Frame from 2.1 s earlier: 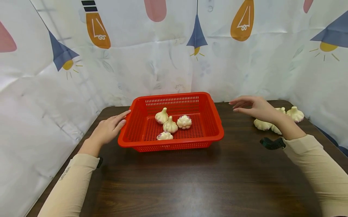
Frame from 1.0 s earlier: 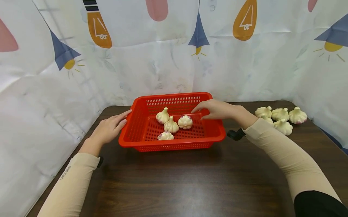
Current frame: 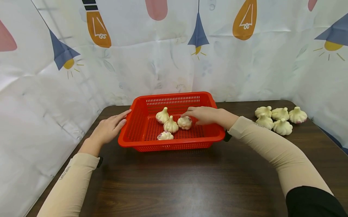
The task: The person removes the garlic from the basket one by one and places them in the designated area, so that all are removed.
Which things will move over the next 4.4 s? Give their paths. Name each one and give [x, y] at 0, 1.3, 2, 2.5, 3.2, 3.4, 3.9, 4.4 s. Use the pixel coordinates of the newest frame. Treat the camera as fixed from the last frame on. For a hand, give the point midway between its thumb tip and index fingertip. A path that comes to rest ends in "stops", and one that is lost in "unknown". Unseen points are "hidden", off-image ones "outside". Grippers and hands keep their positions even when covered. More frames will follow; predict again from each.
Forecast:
white garlic bulb: [185, 123] [188, 126] [192, 119] [200, 114] [222, 111] [229, 112] [248, 114] [275, 114]
right hand: [184, 122] [184, 127] [188, 121] [197, 117] [218, 113] [225, 113] [246, 115] [274, 116]

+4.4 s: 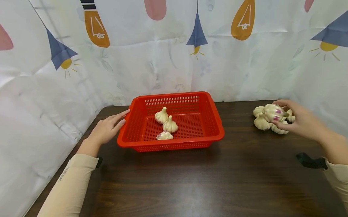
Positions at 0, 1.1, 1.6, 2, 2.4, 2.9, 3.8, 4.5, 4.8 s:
white garlic bulb: [273, 113] [304, 122] [306, 127] [304, 129] [302, 128] stops
right hand: [272, 115] [303, 121] [303, 125] [300, 127] [297, 127] [295, 127] [309, 118] [290, 107] [274, 104]

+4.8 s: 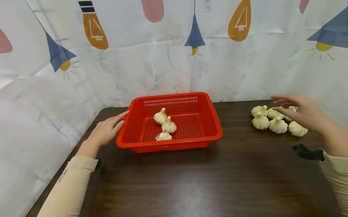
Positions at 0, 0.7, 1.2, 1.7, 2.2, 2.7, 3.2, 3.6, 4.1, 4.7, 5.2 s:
white garlic bulb: [164, 137] [164, 137] [164, 137] [164, 137] [164, 137] [163, 137] [163, 136] [164, 135] [162, 132] [169, 126] [180, 118]
right hand: [271, 104] [216, 113] [183, 118] [162, 123] [151, 133] [152, 138] [154, 137] [154, 139] [153, 131] [160, 125] [173, 119]

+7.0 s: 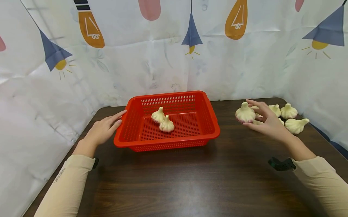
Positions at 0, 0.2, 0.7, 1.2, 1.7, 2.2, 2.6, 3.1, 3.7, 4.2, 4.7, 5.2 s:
white garlic bulb: [245, 114] [249, 116] [259, 124] [260, 132] stops
right hand: [242, 113] [245, 115] [257, 126] [259, 133] [259, 135] [258, 136] [260, 134] [267, 128] [261, 110] [228, 93] [193, 89] [167, 99]

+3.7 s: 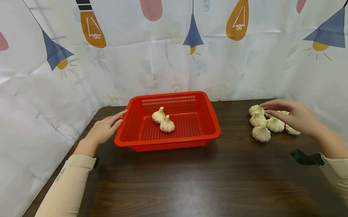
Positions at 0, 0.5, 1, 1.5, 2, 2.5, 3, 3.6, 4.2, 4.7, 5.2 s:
white garlic bulb: [167, 125] [167, 125] [167, 125] [167, 125] [167, 125] [167, 125] [168, 126] [168, 125] [174, 113] [183, 104] [196, 102]
right hand: [262, 111] [229, 93] [193, 89] [168, 99] [161, 118] [160, 125] [160, 127] [161, 127] [168, 115] [177, 105] [190, 103]

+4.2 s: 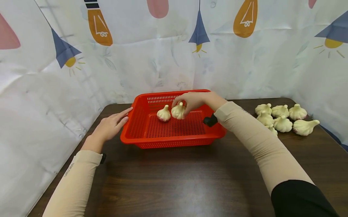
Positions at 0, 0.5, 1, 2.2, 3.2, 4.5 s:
white garlic bulb: [179, 112] [188, 102] [201, 101] [249, 109] [288, 125] [289, 137]
right hand: [173, 114] [182, 103] [196, 102] [244, 109] [285, 124] [284, 136]

